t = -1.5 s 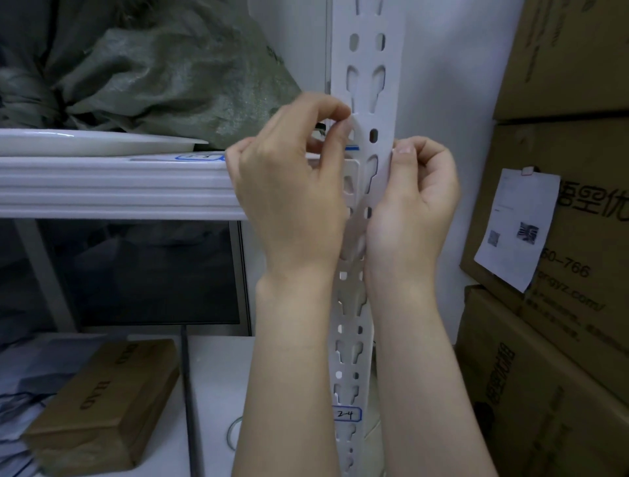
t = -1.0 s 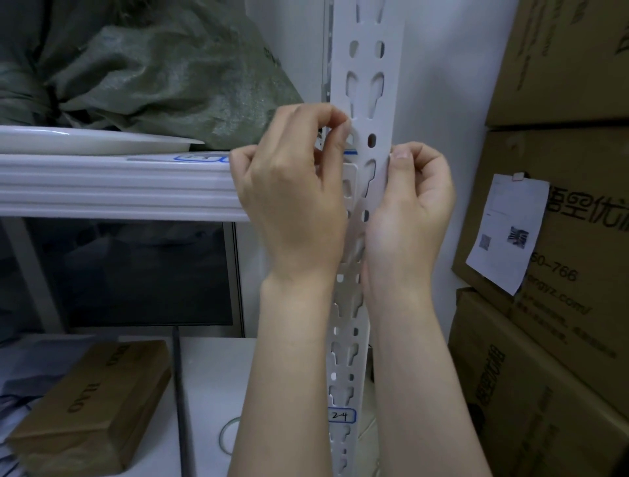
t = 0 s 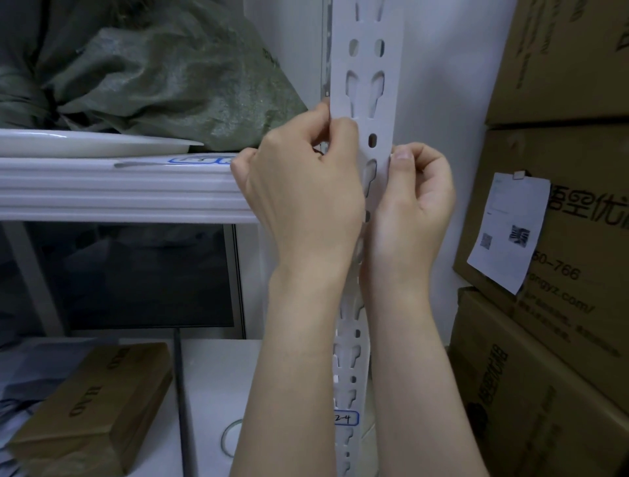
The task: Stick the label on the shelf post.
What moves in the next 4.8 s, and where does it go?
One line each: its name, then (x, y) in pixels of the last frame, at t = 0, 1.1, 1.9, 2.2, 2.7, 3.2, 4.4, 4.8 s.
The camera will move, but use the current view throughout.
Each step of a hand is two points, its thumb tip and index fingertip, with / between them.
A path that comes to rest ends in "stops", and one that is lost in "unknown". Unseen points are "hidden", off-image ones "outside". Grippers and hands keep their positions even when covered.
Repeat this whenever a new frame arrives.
tiny white label scrap: (392, 154) (393, 158) (391, 159) (391, 158) (391, 159) (392, 160) (391, 158) (402, 117)
left hand: (327, 118)/(332, 163) (337, 98)/(343, 104) (348, 123)/(347, 120) (341, 116)/(343, 120) (333, 120)/(335, 125) (336, 124)/(337, 127) (337, 125)/(338, 128) (357, 93)/(366, 96)
right hand: (399, 155)/(390, 157) (401, 157)/(392, 160) (399, 158)/(392, 159) (399, 158)/(392, 159) (398, 158)/(390, 159) (400, 159)/(391, 160) (398, 158)/(389, 159) (411, 116)/(407, 112)

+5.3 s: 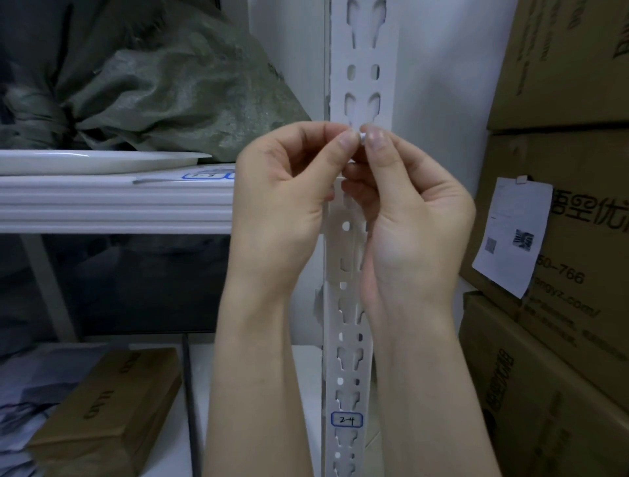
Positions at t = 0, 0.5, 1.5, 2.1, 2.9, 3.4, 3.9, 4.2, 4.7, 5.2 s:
tiny white label scrap: (362, 137) (358, 135) (360, 144) (363, 155) (383, 184) hidden hidden hidden hidden hidden
left hand: (351, 137)/(359, 140) (366, 145)/(364, 143) (357, 155)/(357, 143) (352, 162)/(363, 147) (361, 159)/(336, 112) (357, 157)/(350, 150) (342, 160)/(342, 145) (355, 155)/(346, 157) (355, 150)/(335, 128) (326, 151)/(332, 136)
right hand: (366, 143)/(355, 136) (354, 146)/(349, 142) (361, 152)/(360, 143) (362, 156)/(375, 133) (392, 178)/(395, 159) (381, 180)/(394, 160) stops

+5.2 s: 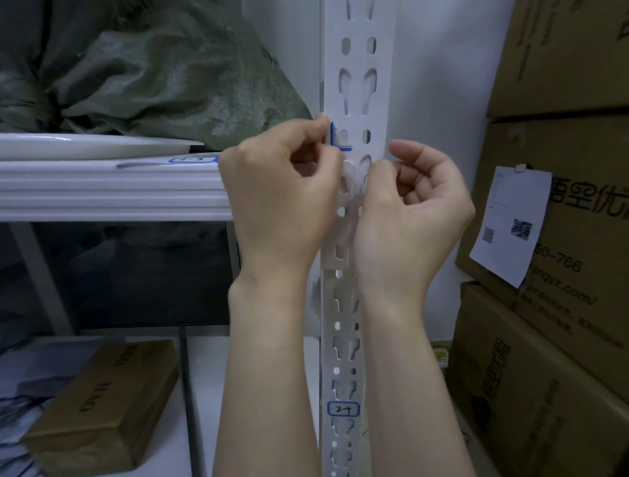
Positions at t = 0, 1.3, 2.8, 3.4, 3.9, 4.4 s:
left hand: (320, 132)/(326, 117) (347, 133)/(338, 120) (356, 144)/(340, 136) unknown

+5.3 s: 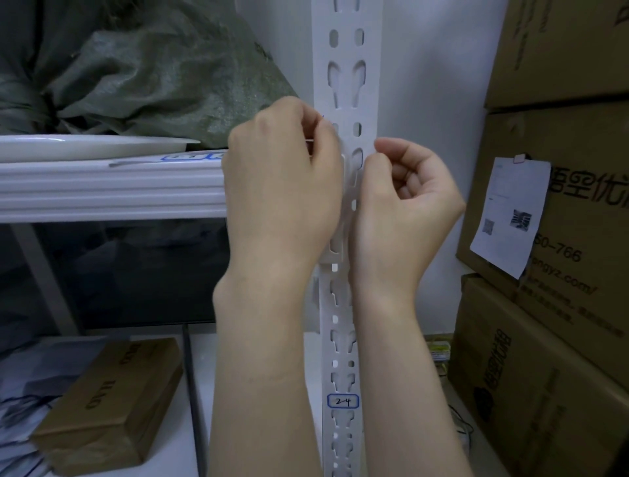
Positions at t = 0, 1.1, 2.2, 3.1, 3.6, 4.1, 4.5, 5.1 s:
torn blue-edged label remnant: hidden (325, 128) (319, 121) (326, 115) (335, 111) (324, 117) (332, 113) (304, 118)
left hand: (326, 111)/(327, 128) (329, 121)/(324, 124) (305, 115)/(302, 112) (323, 107)/(326, 107) (324, 118)/(333, 114) (320, 126)/(333, 129) (331, 127)/(331, 116) (305, 104)/(319, 133)
right hand: (371, 162)/(374, 144) (371, 158)/(373, 145) (371, 159)/(373, 144) (351, 116)/(380, 107) (338, 115)/(368, 106) (327, 118)/(327, 129) (349, 109)/(324, 131) (323, 128)/(303, 111)

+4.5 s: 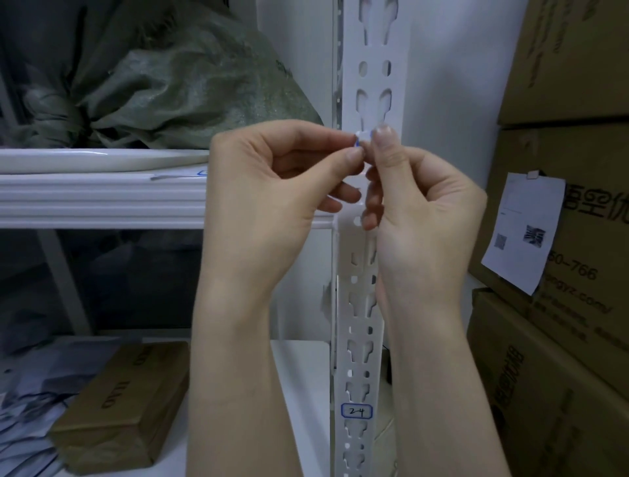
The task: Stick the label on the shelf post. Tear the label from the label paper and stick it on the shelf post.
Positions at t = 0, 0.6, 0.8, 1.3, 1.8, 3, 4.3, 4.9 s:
torn blue-edged label remnant: (362, 139) (336, 143) (328, 144) (307, 147) (206, 161) hidden hidden hidden
sheet of blue-bordered labels: (185, 174) (185, 174) (185, 174) (185, 174) (185, 174) (185, 174) (256, 227) (266, 239)
blue-bordered label marked 2-5: hidden hidden hidden hidden hidden hidden (267, 225) (286, 241)
left hand: (361, 151)/(361, 141) (338, 130)/(348, 155) (335, 125)/(344, 153) (297, 152)/(307, 155) (195, 161)/(202, 155) (105, 120)/(112, 127) (240, 251)/(224, 223) (255, 263)/(258, 235)
right hand: (378, 135)/(354, 154) (353, 151)/(335, 136) (341, 148)/(336, 131) (313, 158)/(310, 148) (224, 179)/(199, 158) (180, 112)/(200, 151) (217, 335)/(252, 302) (287, 273)/(298, 263)

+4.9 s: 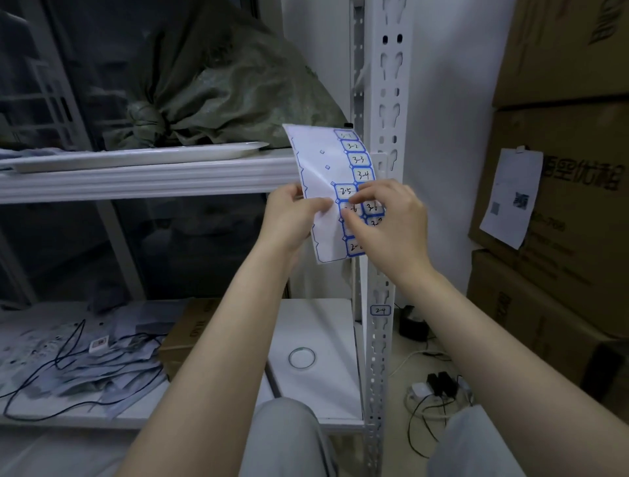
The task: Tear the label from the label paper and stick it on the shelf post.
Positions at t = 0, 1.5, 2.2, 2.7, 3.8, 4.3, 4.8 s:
sheet of blue-bordered labels: (334, 192) (341, 240) (338, 251) (336, 257) (341, 254) (342, 238) (331, 168)
blue-bordered label marked 2-5: (345, 192) hidden (359, 258) (356, 263) (372, 258) (382, 242) (374, 163)
left hand: (329, 204)/(328, 190) (342, 244)/(352, 245) (343, 251)/(345, 245) (343, 261)/(344, 256) (342, 253)/(346, 250) (331, 232)/(334, 230) (313, 143)/(317, 146)
right hand: (347, 208)/(352, 203) (356, 243)/(356, 240) (344, 257)/(350, 254) (347, 262)/(354, 262) (378, 255)/(375, 257) (397, 243)/(394, 246) (366, 179)/(380, 154)

